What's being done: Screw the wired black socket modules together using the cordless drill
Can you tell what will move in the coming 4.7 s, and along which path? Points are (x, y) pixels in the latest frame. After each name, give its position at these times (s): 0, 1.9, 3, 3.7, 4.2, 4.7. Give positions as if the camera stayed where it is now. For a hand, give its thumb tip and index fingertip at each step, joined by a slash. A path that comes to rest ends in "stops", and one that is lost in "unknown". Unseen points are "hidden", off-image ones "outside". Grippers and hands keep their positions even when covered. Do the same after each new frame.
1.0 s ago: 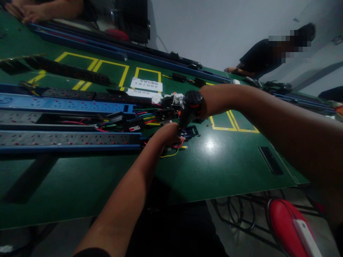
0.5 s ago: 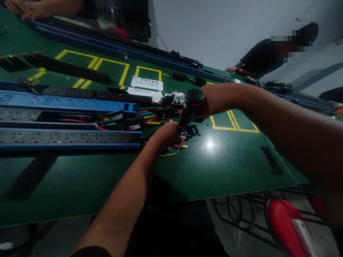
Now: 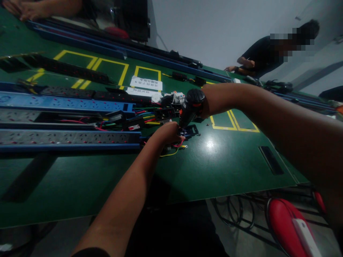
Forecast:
black and orange cordless drill: (192, 106) (231, 121) (213, 170) stops
black module with red wire and white tabs: hidden (169, 147) (157, 142) (157, 158) stops
yellow-green ground wire: (173, 153) (173, 153) (173, 153) (182, 147) (169, 146) (170, 144)
left hand: (184, 138)/(180, 132) (187, 138)/(182, 135) (163, 159)/(170, 140) (185, 150)/(180, 147) (174, 139)/(172, 141) (175, 135)/(174, 136)
right hand: (203, 116)/(200, 111) (230, 133)/(230, 126) (228, 180)/(221, 163) (228, 184)/(220, 162) (225, 165)/(218, 148) (194, 136)/(190, 123)

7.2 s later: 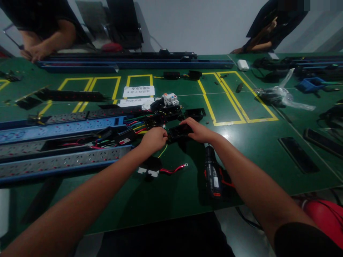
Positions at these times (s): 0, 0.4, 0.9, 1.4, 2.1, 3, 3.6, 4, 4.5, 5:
black and orange cordless drill: (213, 176) (213, 176) (213, 176) (213, 176) (213, 176) (213, 176) (213, 176) (213, 176) (214, 179) (231, 186)
yellow-green ground wire: (163, 151) (162, 152) (162, 153) (162, 152) (163, 151) (163, 150) (163, 150) (162, 154) (152, 173) (152, 173)
left hand: (166, 138)/(166, 139) (166, 138)/(167, 138) (166, 137)/(167, 138) (165, 137)/(167, 138) (166, 137)/(168, 139) (166, 136)/(166, 137) (166, 136)/(166, 137) (167, 137)/(166, 138) (201, 139)/(201, 138) (199, 138)/(199, 136)
right hand: (191, 135)/(180, 125) (191, 134)/(180, 125) (191, 134)/(180, 125) (191, 135)/(180, 125) (191, 135)/(180, 125) (190, 134)/(180, 125) (189, 134)/(179, 124) (202, 128)/(198, 113) (235, 193)/(225, 169) (241, 204)/(237, 182)

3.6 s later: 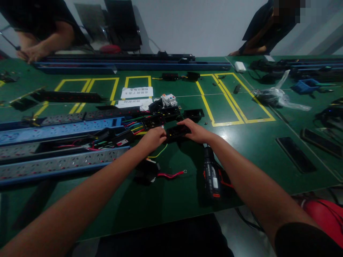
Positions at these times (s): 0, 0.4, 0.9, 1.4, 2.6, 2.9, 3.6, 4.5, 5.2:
black and orange cordless drill: (212, 176) (212, 176) (214, 179) (231, 187) (284, 254) (290, 250) (293, 255) (278, 208) (225, 134)
yellow-green ground wire: (161, 151) (161, 155) (151, 174) (151, 174) (151, 174) (151, 174) (151, 174) (151, 174) hidden
left hand: (165, 137)/(165, 138) (166, 138)/(165, 139) (200, 140)/(200, 139) (198, 139)/(197, 136) (155, 193)/(162, 174) (157, 207)/(166, 184) (162, 206)/(171, 184) (161, 161)/(163, 146) (174, 139)/(172, 131)
right hand: (187, 135)/(178, 125) (201, 128)/(196, 114) (234, 194)/(224, 170) (241, 205)/(236, 183) outside/(243, 246) outside/(243, 238) outside/(241, 236) (256, 225)/(236, 197) (216, 147)/(215, 142)

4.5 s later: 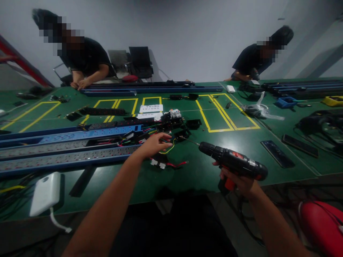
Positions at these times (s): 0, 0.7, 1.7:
black and orange cordless drill: (234, 161) (209, 129) (198, 122)
left hand: (172, 145)/(172, 138) (179, 139)/(177, 134) (173, 139)/(177, 133)
right hand: (222, 169)/(216, 164) (204, 136)/(204, 136) (194, 130)/(198, 131)

